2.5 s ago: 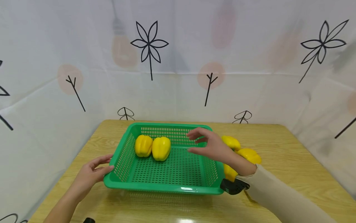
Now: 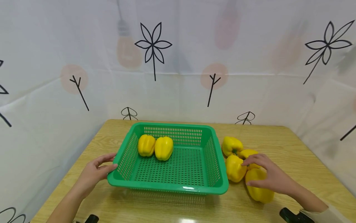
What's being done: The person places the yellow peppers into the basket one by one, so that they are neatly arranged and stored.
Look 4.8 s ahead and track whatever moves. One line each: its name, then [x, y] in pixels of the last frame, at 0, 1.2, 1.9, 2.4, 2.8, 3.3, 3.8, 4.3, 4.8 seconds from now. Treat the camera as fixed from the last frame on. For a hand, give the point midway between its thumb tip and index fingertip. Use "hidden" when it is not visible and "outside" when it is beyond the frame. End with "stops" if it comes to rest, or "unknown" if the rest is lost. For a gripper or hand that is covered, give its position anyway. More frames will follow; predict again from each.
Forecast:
yellow bell pepper: [259, 185] [259, 184] [260, 182] [260, 177] [255, 171] [246, 164] [239, 158] [232, 153] [223, 149]
right hand: [250, 176] [262, 187] [263, 184] [263, 178] [258, 172] [250, 165] [243, 160] [234, 153] [225, 150]

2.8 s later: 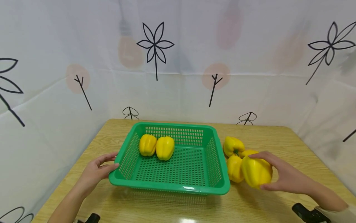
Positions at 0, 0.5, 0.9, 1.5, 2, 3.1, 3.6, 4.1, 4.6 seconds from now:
yellow bell pepper: [257, 171] [249, 164] [241, 158] [234, 153] [224, 149] [204, 142] [194, 138] [186, 136] [183, 142]
right hand: [260, 173] [251, 165] [244, 161] [236, 153] [226, 150] [205, 142] [197, 138] [190, 135] [187, 140]

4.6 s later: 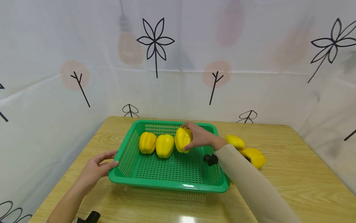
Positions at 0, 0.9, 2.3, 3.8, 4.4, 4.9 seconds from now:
yellow bell pepper: [184, 140] [183, 146] [185, 148] stops
right hand: [187, 138] [185, 145] [197, 138] [223, 148] [232, 152] [238, 159]

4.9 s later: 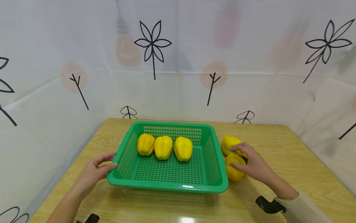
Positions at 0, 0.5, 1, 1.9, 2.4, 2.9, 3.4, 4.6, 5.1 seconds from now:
yellow bell pepper: [235, 167] [235, 168] [235, 166] [235, 165] [236, 160] [236, 153] [231, 148] [211, 146] [201, 144]
right hand: [235, 159] [237, 166] [236, 171] [238, 170] [240, 163] [241, 155] [236, 150] [216, 148] [205, 146]

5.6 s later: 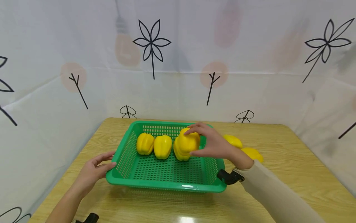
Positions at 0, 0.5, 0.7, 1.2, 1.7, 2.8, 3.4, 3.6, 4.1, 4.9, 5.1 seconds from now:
yellow bell pepper: [189, 141] [176, 143] [171, 144] [159, 148] [150, 153] [145, 167] [138, 166] stops
right hand: [192, 145] [179, 147] [174, 147] [162, 151] [152, 156] [148, 167] [144, 162] [146, 159] [156, 155] [192, 150] [204, 148]

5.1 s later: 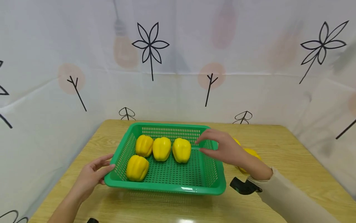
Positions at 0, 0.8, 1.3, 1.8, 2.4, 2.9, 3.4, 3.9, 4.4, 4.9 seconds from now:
yellow bell pepper: [250, 157] [250, 157] [250, 157] [247, 160] [246, 165] [247, 167] [247, 167] [248, 164] [248, 156] [243, 149]
right hand: [203, 149] [235, 151] [246, 154] [252, 160] [256, 163] [255, 170] [253, 169] [254, 165] [255, 157] [251, 151]

